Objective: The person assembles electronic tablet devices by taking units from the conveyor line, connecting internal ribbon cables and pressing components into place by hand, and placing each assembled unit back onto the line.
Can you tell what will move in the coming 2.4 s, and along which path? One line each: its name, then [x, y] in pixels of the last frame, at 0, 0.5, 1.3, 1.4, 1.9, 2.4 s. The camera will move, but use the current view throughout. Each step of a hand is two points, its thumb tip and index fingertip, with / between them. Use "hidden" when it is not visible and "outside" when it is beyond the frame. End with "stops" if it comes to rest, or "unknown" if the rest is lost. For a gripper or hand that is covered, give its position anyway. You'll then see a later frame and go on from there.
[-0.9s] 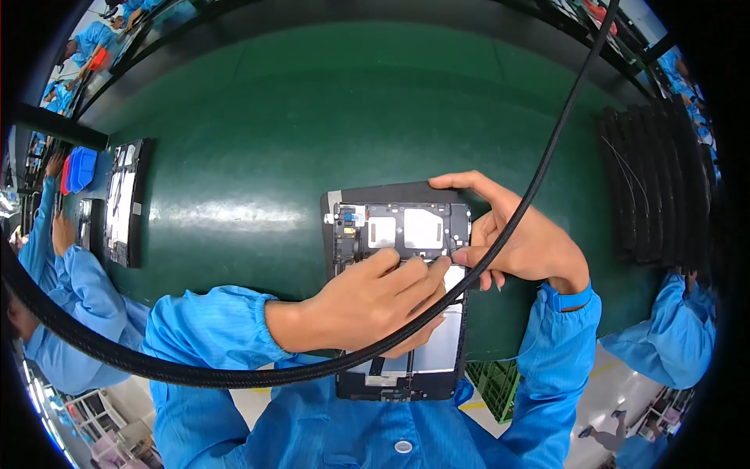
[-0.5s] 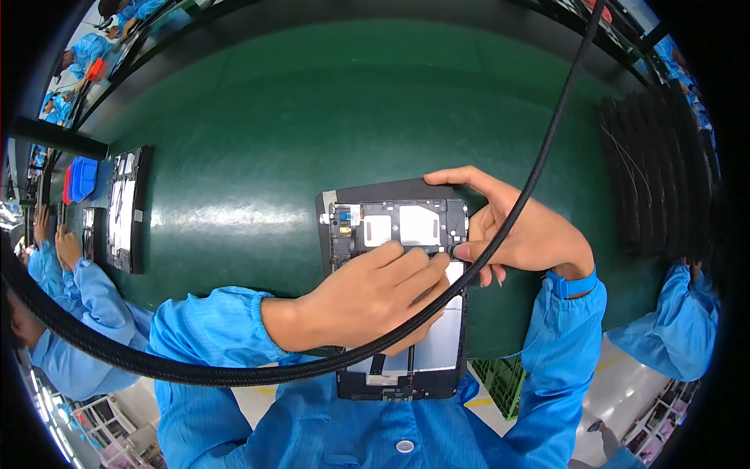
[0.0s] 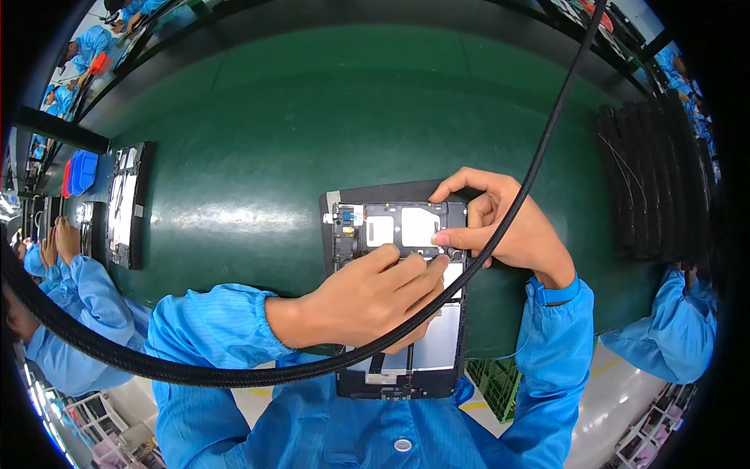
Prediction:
left hand: [412, 310]/[431, 279] [414, 304]/[433, 278] [420, 314]/[428, 284] [404, 311]/[412, 280] [330, 366]/[336, 341] [332, 361]/[349, 336]
right hand: [437, 241]/[438, 203] [437, 241]/[445, 200] [460, 264]/[442, 204] [460, 263]/[442, 201] [467, 241]/[457, 190] [396, 317]/[381, 318]

